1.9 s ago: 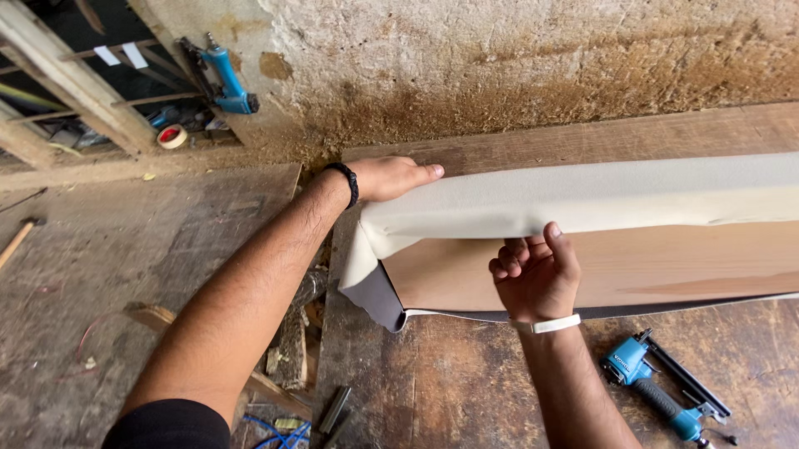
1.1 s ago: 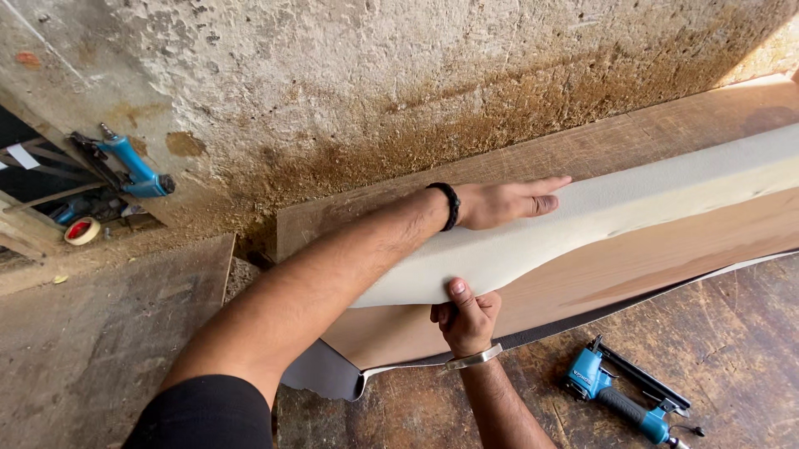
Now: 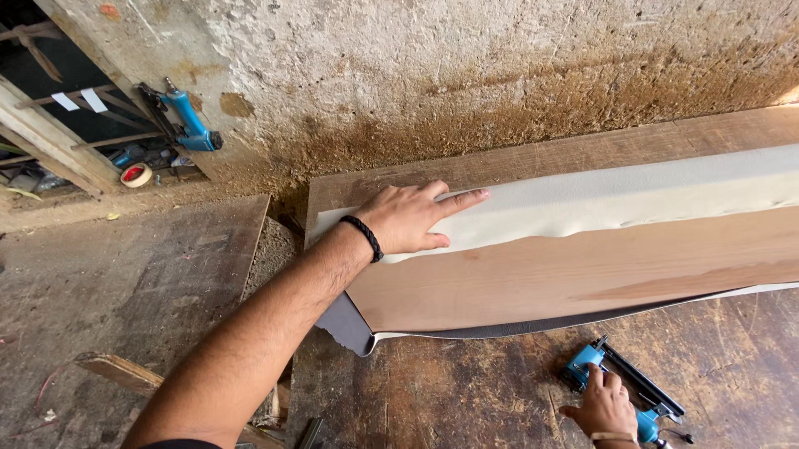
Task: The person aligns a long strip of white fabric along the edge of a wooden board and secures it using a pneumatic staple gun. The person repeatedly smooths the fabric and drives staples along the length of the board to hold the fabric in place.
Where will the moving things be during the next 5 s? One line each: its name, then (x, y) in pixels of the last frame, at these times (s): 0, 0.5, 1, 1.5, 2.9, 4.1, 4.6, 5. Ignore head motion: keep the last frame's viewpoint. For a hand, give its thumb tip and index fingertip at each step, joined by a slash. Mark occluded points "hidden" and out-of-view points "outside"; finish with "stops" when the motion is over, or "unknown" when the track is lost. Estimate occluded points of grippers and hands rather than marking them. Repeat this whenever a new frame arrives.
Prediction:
long wooden board covered in white fabric: (574, 243) (569, 242) (561, 257) (546, 261) (622, 239) (611, 236) (633, 238) (653, 233)
blue pneumatic staple gun: (614, 384) (550, 352) (453, 317) (357, 325) (503, 366) (502, 389) (515, 368) (618, 280)
left hand: (449, 247)/(484, 194) (446, 249)/(485, 188) (462, 219)/(486, 187) (462, 216)/(485, 184) (557, 185)/(555, 175) (539, 226)/(596, 177) stops
right hand: (556, 404)/(597, 361) (535, 351)/(546, 346) (458, 325)/(473, 284) (380, 335)/(394, 290) (533, 244)/(515, 260) (489, 413)/(511, 358) (509, 383)/(512, 371) (591, 305)/(606, 282)

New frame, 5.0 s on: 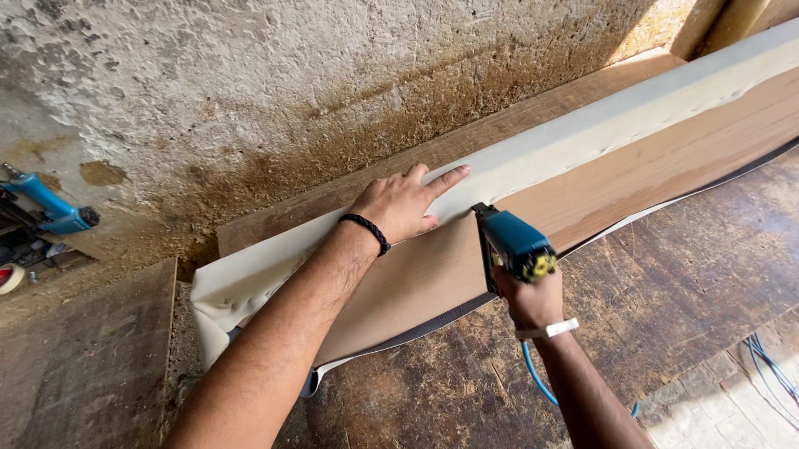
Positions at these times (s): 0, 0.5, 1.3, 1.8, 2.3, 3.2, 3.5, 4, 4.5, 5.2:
long wooden board covered in white fabric: (524, 200) (502, 210) (477, 228) (448, 245) (463, 232) (589, 186) (609, 169) (644, 155) (753, 163) (696, 279)
blue pneumatic staple gun: (512, 247) (443, 272) (417, 331) (442, 395) (460, 416) (613, 372) (591, 330) (614, 311) stops
left hand: (434, 224)/(468, 168) (445, 206)/(465, 167) (354, 226)/(332, 230) (271, 231)/(269, 249) (273, 233)/(268, 245) (505, 191)/(473, 143) (528, 189)/(489, 149) (607, 152)/(583, 109) (684, 214)/(674, 168) (655, 410)/(667, 360)
right hand: (498, 275)/(506, 251) (434, 293)/(446, 289) (421, 353)/(429, 332) (453, 420)/(456, 380) (462, 448)/(473, 400) (607, 396)/(588, 351) (584, 351)/(558, 323) (631, 290)/(625, 281) outside outside

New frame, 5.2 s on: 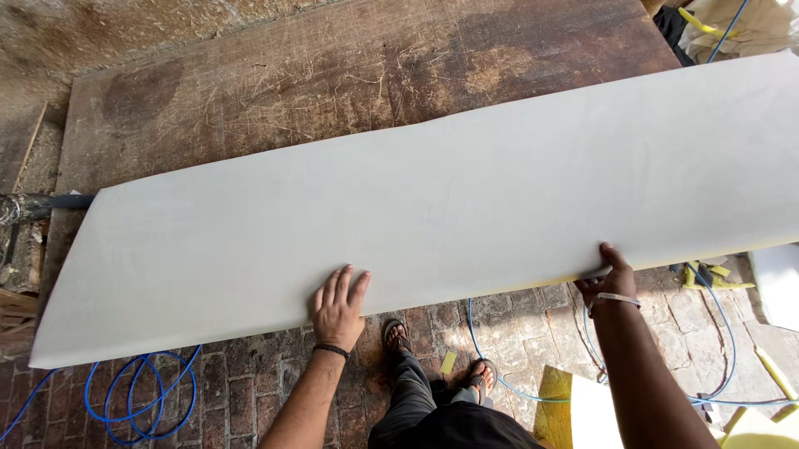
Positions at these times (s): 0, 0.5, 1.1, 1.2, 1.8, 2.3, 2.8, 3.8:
long wooden board covered in white fabric: (431, 212) (454, 264) (467, 234) (469, 233) (483, 247) (472, 276) (487, 278) (550, 372)
left hand: (347, 309)/(364, 271) (321, 321)/(358, 301) (445, 308)/(452, 319) (453, 301)/(460, 308) (435, 301)/(429, 308) (431, 317)/(419, 331) (442, 341)/(428, 348) (433, 334)/(429, 323)
right hand: (605, 245)/(601, 250) (593, 371)/(580, 373) (530, 345)/(513, 339) (527, 346)/(503, 348) (649, 232)/(680, 231) (690, 270)/(714, 289) outside outside

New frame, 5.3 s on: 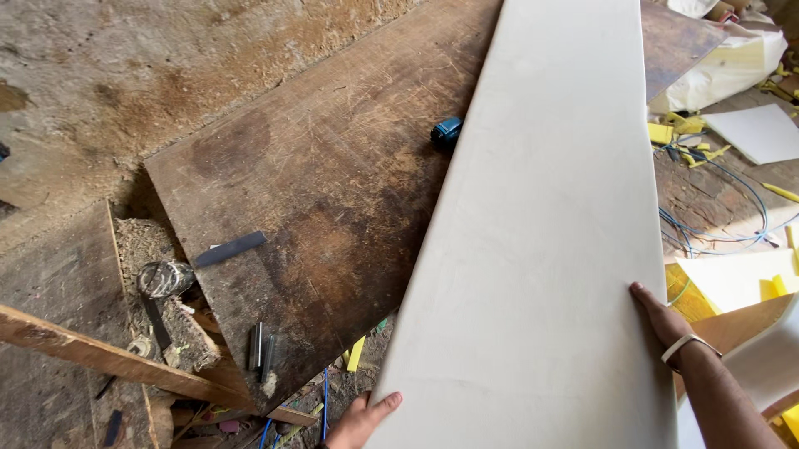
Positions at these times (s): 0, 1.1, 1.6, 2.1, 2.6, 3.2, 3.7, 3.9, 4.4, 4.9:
long wooden board covered in white fabric: (549, 237) (410, 154) (375, 67) (418, 36) (432, 23) (422, 45) (432, 3) outside (474, 21) (495, 1)
blue pneumatic staple gun: (447, 133) (447, 133) (447, 133) (446, 121) (528, 85) stops
left hand: (401, 383)/(390, 393) (425, 191)/(375, 154) (383, 44)/outside (410, 36)/outside (411, 47)/(383, 16) (423, 37)/(370, 14) (418, 16)/outside outside (441, 39)/(392, 10) outside
right hand: (635, 285)/(637, 311) (449, 100)/(438, 125) (421, 94)/(436, 107) (447, 166)/(444, 143) (515, 108)/(509, 93) outside outside outside outside (512, 59)/(510, 45)

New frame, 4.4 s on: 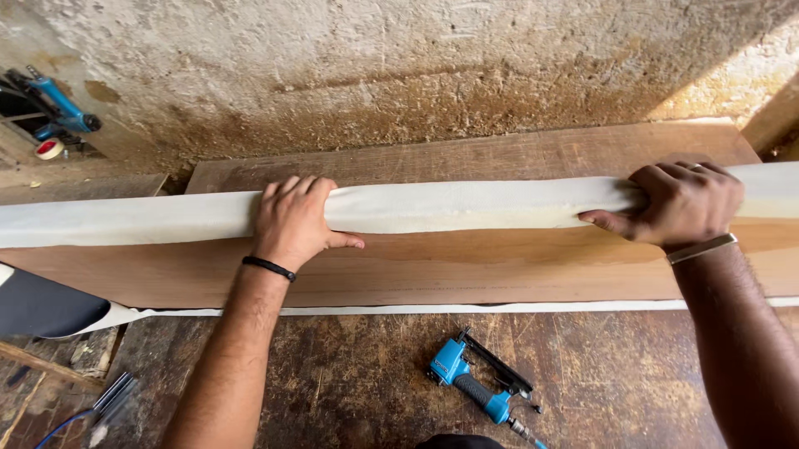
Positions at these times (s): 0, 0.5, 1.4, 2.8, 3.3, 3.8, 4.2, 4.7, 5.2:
long wooden board covered in white fabric: (424, 249) (473, 237) (724, 226) outside outside outside outside outside outside
blue pneumatic staple gun: (477, 377) (477, 377) (667, 369) hidden outside (712, 360) (756, 336) outside outside
left hand: (363, 251)/(329, 190) (525, 218)/(493, 170) (679, 214)/(645, 146) outside outside outside outside outside outside
right hand: (582, 208)/(625, 190) (510, 289)/(513, 275) (656, 401)/(661, 379) outside outside (670, 360)/(676, 355) (706, 361)/(725, 348) outside outside

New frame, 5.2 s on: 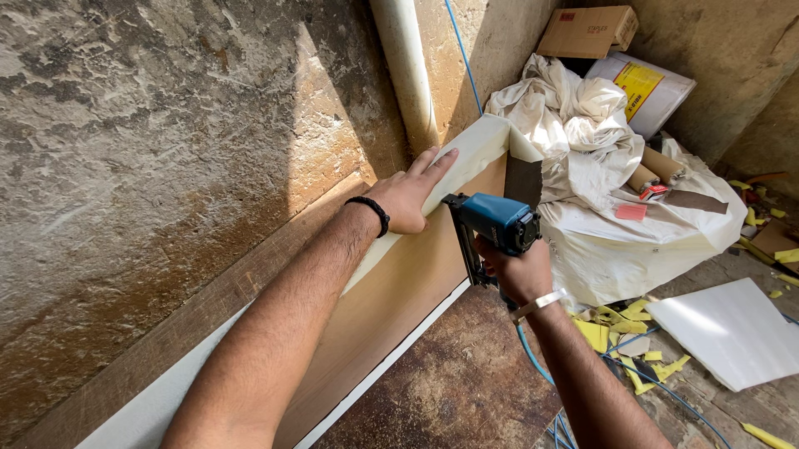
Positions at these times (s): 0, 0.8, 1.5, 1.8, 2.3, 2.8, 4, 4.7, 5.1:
long wooden board covered in white fabric: (381, 287) (321, 319) (316, 316) (333, 314) (336, 305) (337, 303) (360, 315) (312, 346) (275, 369)
blue pneumatic staple gun: (492, 231) (394, 364) (394, 364) (394, 364) (394, 364) (394, 364) (477, 238) (436, 337) (390, 429)
left hand: (417, 225)/(451, 154) (310, 280)/(325, 283) (366, 242)/(369, 204) (378, 239)/(375, 200) (364, 183)/(383, 191) (408, 215)/(410, 171) (394, 242)/(418, 184) (308, 283)/(316, 256) (252, 313)/(270, 320)
right hand: (480, 248)/(484, 237) (371, 234)/(357, 267) (387, 250)/(375, 263) (443, 202)/(426, 196) (441, 212)/(424, 204) (433, 207)/(417, 197) (474, 246)/(480, 235) (436, 351)/(450, 347) (353, 337)/(347, 336)

